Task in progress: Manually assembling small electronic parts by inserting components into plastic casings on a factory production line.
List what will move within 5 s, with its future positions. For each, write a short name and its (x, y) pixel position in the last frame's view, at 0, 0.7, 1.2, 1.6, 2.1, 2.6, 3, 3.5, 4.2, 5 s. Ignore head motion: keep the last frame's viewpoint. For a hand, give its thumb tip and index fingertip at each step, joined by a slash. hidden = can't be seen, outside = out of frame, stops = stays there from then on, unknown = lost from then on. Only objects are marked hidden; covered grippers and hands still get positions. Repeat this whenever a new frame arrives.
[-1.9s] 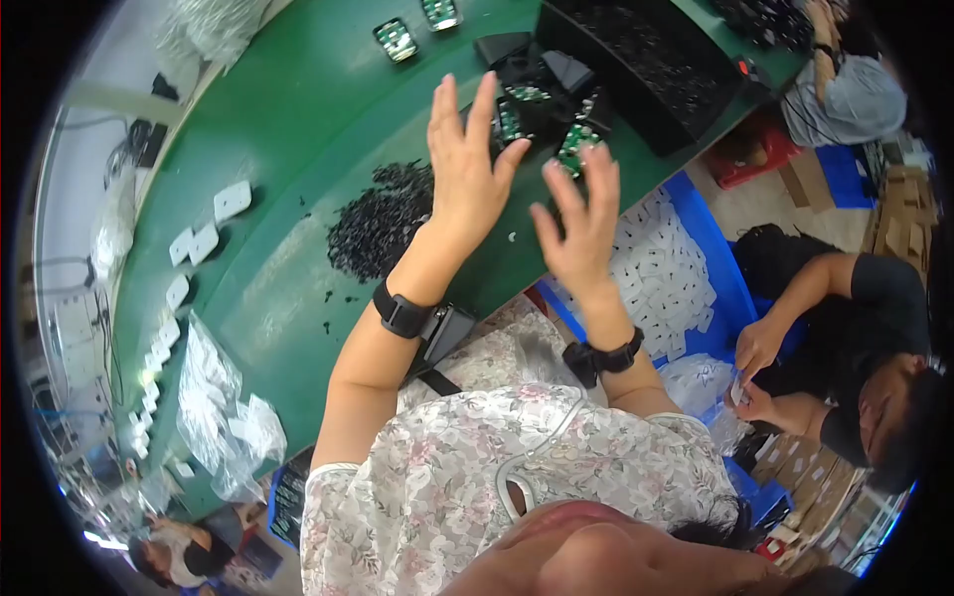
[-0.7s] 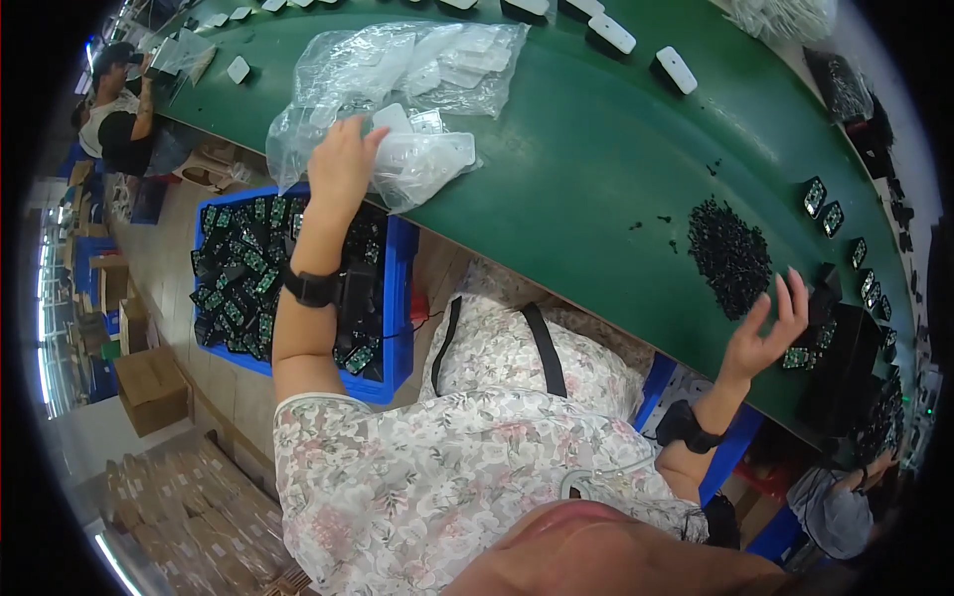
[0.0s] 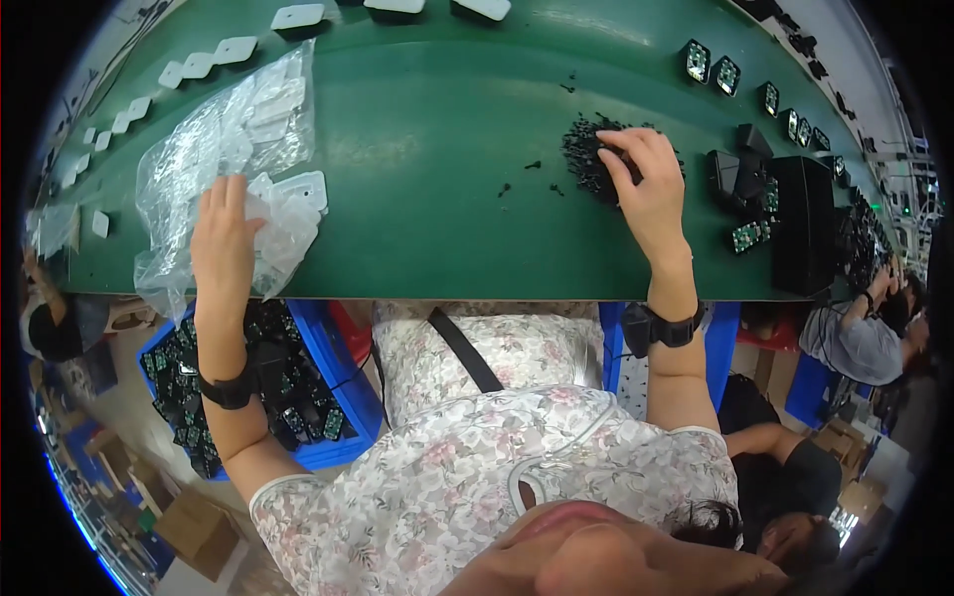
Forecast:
translucent white plastic cover: (256, 206) (512, 92) (512, 108) (527, 109) (528, 107) (538, 117) (441, 114) hidden hidden hidden
black casing with circuit board: (696, 60) (696, 60) (696, 60) (696, 60) (696, 60) (696, 60) (680, 66) (537, 72) (416, 151) (414, 155)
small black plastic pin: hidden (566, 102) (525, 120) (524, 126) (521, 123) (519, 124) hidden hidden hidden hidden
left hand: (250, 214)/(249, 179) (497, 99)/(508, 83) (496, 128)/(516, 110) (512, 132)/(515, 116) (513, 126)/(514, 125) (505, 127)/(516, 120) (432, 90)/(434, 84) (454, 111)/(434, 88) (405, 165)/(431, 116) (392, 173)/(437, 130)
right hand: (611, 150)/(611, 133) (572, 111)/(567, 98) (534, 125)/(534, 119) (541, 133)/(547, 131) (537, 132)/(551, 123) (528, 129)/(545, 124) (661, 37)/(678, 24) (564, 50)/(564, 30) (478, 136)/(451, 112) (485, 141)/(449, 125)

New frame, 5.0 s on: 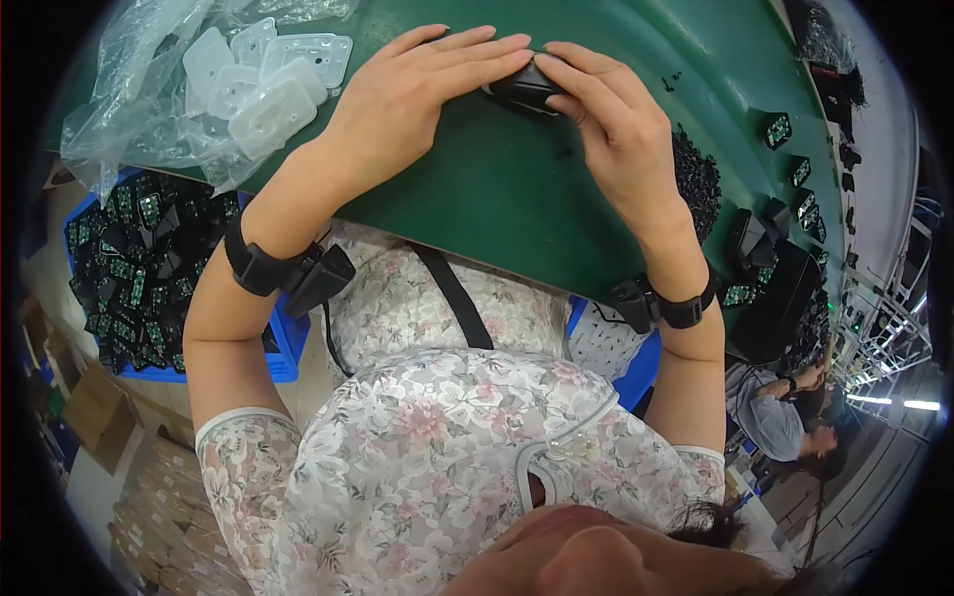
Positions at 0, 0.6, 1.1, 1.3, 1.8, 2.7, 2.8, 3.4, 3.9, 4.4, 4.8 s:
translucent white plastic cover: hidden hidden (203, 62) (203, 62) (330, 68) (608, 68) (603, 80) (605, 84) (610, 92) (617, 94) (619, 104)
black casing with circuit board: (525, 86) (567, 70) outside outside outside stops
small black plastic pin: hidden hidden hidden hidden hidden hidden (657, 90) (616, 101) (611, 101) (595, 101) (601, 102)
left hand: (435, 78)/(520, 55) (497, 98)/(522, 45) (342, 33)/outside (187, 113)/(206, 60) (324, 64)/(343, 34) (587, 51)/(605, 49) (588, 61)/(603, 57) (595, 105)/(609, 90) (586, 93)/(596, 59) (594, 102)/(596, 97) (598, 102)/(597, 101)
right hand: (566, 96)/(544, 59) (566, 80)/(556, 43) outside outside outside (663, 90)/(665, 84) (662, 95)/(666, 90) (627, 99)/(632, 88) (622, 120)/(633, 119) (599, 115)/(606, 119) (614, 118)/(643, 109)

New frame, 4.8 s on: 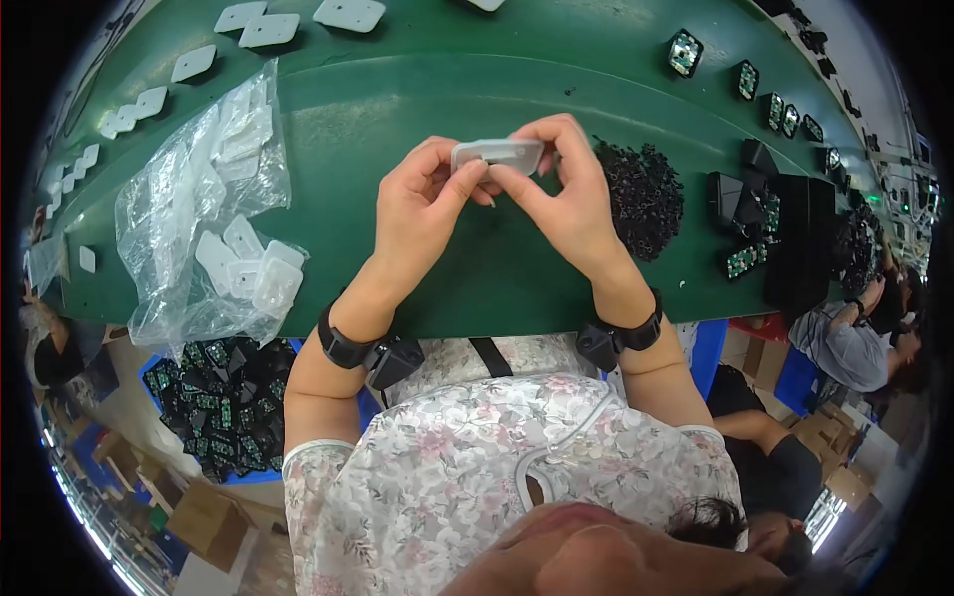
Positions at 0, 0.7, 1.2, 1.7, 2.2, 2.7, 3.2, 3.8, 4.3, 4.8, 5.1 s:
translucent white plastic cover: (496, 156) (412, 150) (465, 144) (466, 142) (467, 140) (468, 138) (462, 98) (610, 14) (586, 16) stops
translucent white plastic cover: hidden hidden hidden hidden hidden (213, 265) (213, 265) (213, 265) (216, 239) (467, 114) (492, 133)
black casing with circuit board: (684, 54) (679, 60) (622, 80) (455, 155) (454, 153) (455, 122) (453, 78) (601, 20) (576, 23) stops
small black plastic pin: (484, 162) (396, 144) (468, 139) hidden hidden hidden hidden hidden hidden hidden hidden
left hand: (479, 166)/(483, 162) (388, 114)/(385, 105) (441, 162)/(445, 104) (407, 167)/(443, 119) (425, 188)/(451, 137) (454, 147)/(438, 107) (431, 172)/(415, 152) (223, 282)/(224, 232) (216, 245)/(209, 227) (447, 120)/(463, 109) (492, 148)/(493, 130)
right hand: (503, 167)/(524, 144) (675, 31)/(691, 21) (627, 82)/(631, 56) (491, 150)/(464, 119) (505, 161)/(467, 138) (492, 114)/(482, 74) (523, 66)/(515, 23) (619, 0)/outside (608, 99)/(610, 90) (583, 126)/(592, 122) (559, 118)/(562, 115)

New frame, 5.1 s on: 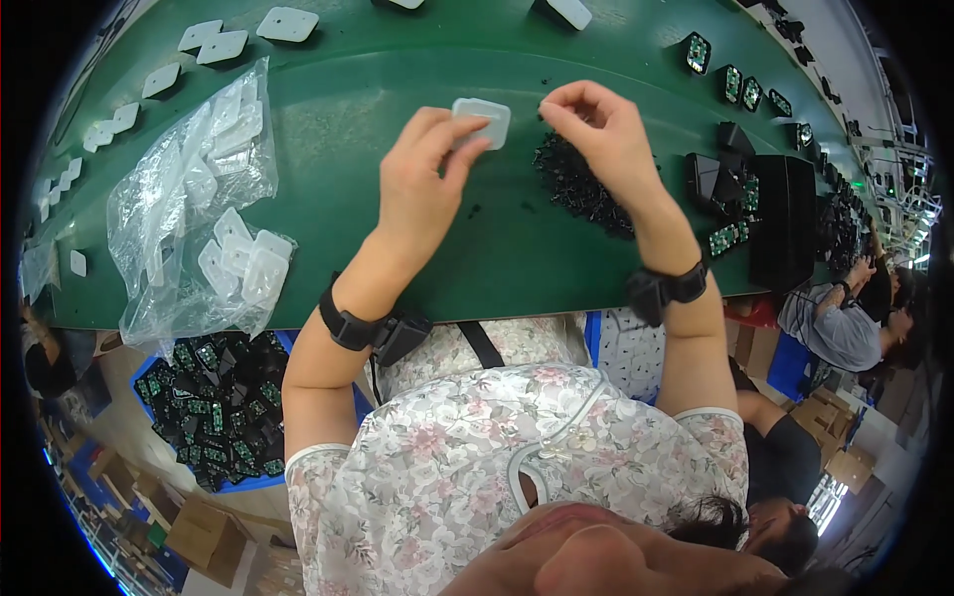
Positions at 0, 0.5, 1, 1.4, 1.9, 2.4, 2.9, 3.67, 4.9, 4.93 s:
translucent white plastic cover: (480, 124) (480, 132) (489, 140) (495, 129) (487, 133) (493, 147) (398, 144) (436, 136) (451, 109) (453, 103)
black casing with circuit board: (696, 52) (696, 52) (696, 52) (696, 52) (696, 52) (696, 52) (696, 52) (633, 96) (432, 91) (433, 82)
small black plastic pin: (541, 115) (492, 148) (490, 142) (484, 142) (447, 139) (415, 137) (386, 137) (439, 136) hidden hidden
left hand: (480, 139)/(481, 122) (478, 156)/(481, 142) (473, 155)/(481, 109) (475, 153)/(479, 144) (473, 150)/(468, 147) (473, 153)/(475, 154) (369, 114)/(379, 110) (408, 156)/(425, 101) (424, 129)/(418, 106) (426, 119)/(416, 109)
right hand: (547, 110)/(550, 108) (504, 148)/(507, 136) (506, 152)/(516, 152) (502, 148)/(512, 151) (489, 146)/(501, 147) (494, 158)/(512, 137) (617, 34)/(641, 18) (629, 101)/(632, 72) (461, 98)/(453, 63) (467, 97)/(459, 61)

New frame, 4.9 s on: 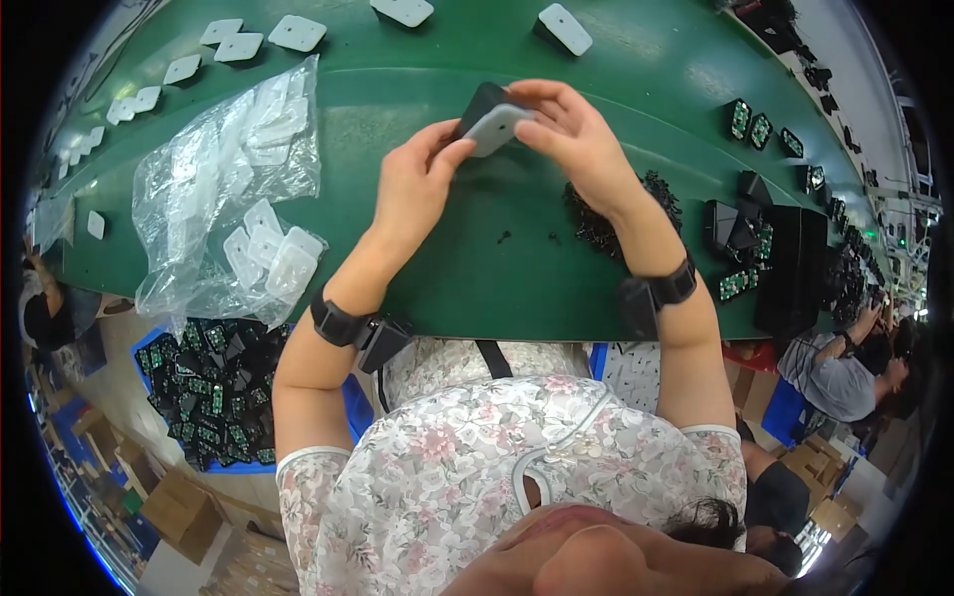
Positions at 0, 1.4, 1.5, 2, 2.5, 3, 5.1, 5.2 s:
translucent white plastic cover: (495, 130) hidden hidden (597, 47) stops
translucent white plastic cover: (241, 255) (235, 240) (233, 237) (504, 176) (526, 173) (530, 158) (456, 151) (455, 152)
black casing with circuit board: (483, 110) hidden hidden (586, 54) stops
black casing with circuit board: (738, 119) (738, 119) (738, 119) (738, 119) (738, 119) (738, 119) (657, 112) (649, 113)
small black plastic pin: (555, 238) (555, 238) (553, 231) (547, 196) (525, 170) (524, 169) (458, 145) (456, 145)
left hand: (467, 141)/(457, 129) (232, 247)/(222, 219) (225, 243)/(214, 213) (485, 187)/(504, 168) (515, 176)/(523, 165) (512, 175)/(510, 151) (438, 180)/(431, 135) (441, 179)/(435, 134)
right hand: (509, 126)/(504, 90) (581, 190)/(583, 182) (563, 217)/(569, 207) (554, 198)/(547, 184) (533, 173)/(535, 156) (539, 180)/(544, 179) (647, 135)/(655, 93) (643, 134)/(647, 92)

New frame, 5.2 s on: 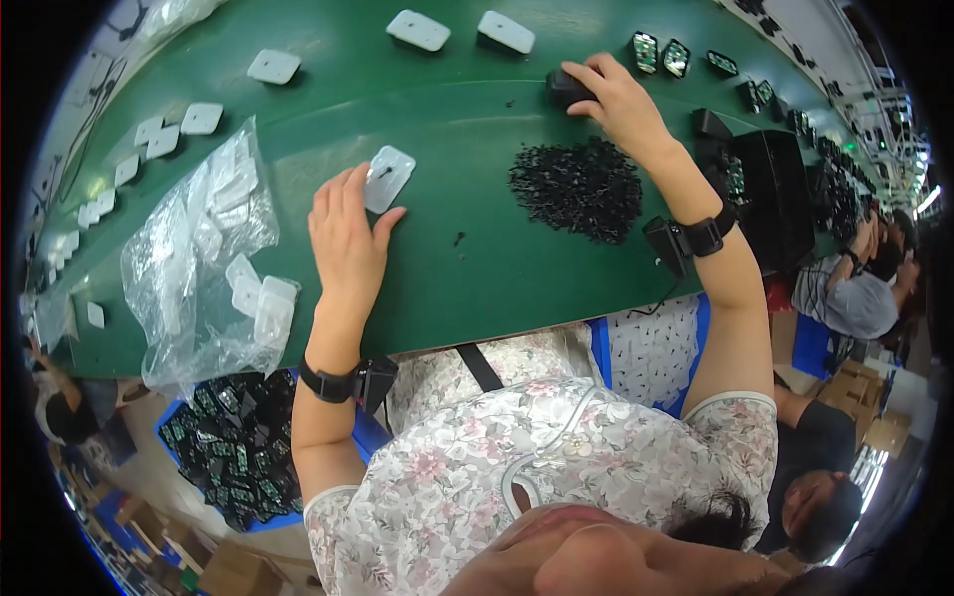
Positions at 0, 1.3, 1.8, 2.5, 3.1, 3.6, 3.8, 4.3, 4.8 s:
translucent white plastic cover: (386, 179) hidden (305, 131) (295, 91) stops
translucent white plastic cover: hidden hidden hidden hidden (297, 226) (460, 173) (449, 171) (450, 190) (462, 168)
black casing with circuit board: (575, 86) (404, 187) (297, 126) (297, 104) stops
small black plastic pin: hidden hidden hidden hidden hidden hidden (509, 142) (456, 181) (454, 175)
left hand: (385, 207)/(365, 165) (391, 228)/(396, 177) (345, 160)/(335, 138) (232, 236)/(207, 224) (280, 250)/(278, 229) (441, 167)/(453, 158) (448, 178)/(450, 162) (446, 190)/(453, 174) (444, 185)/(447, 176)
right hand: (581, 110)/(573, 65) (458, 170)/(404, 159) (339, 106)/(331, 81) (357, 28)/(358, 7) (544, 132)/(553, 124) (521, 146)/(528, 143) (510, 140)/(513, 140) (468, 179)/(470, 170) (472, 180)/(479, 177)

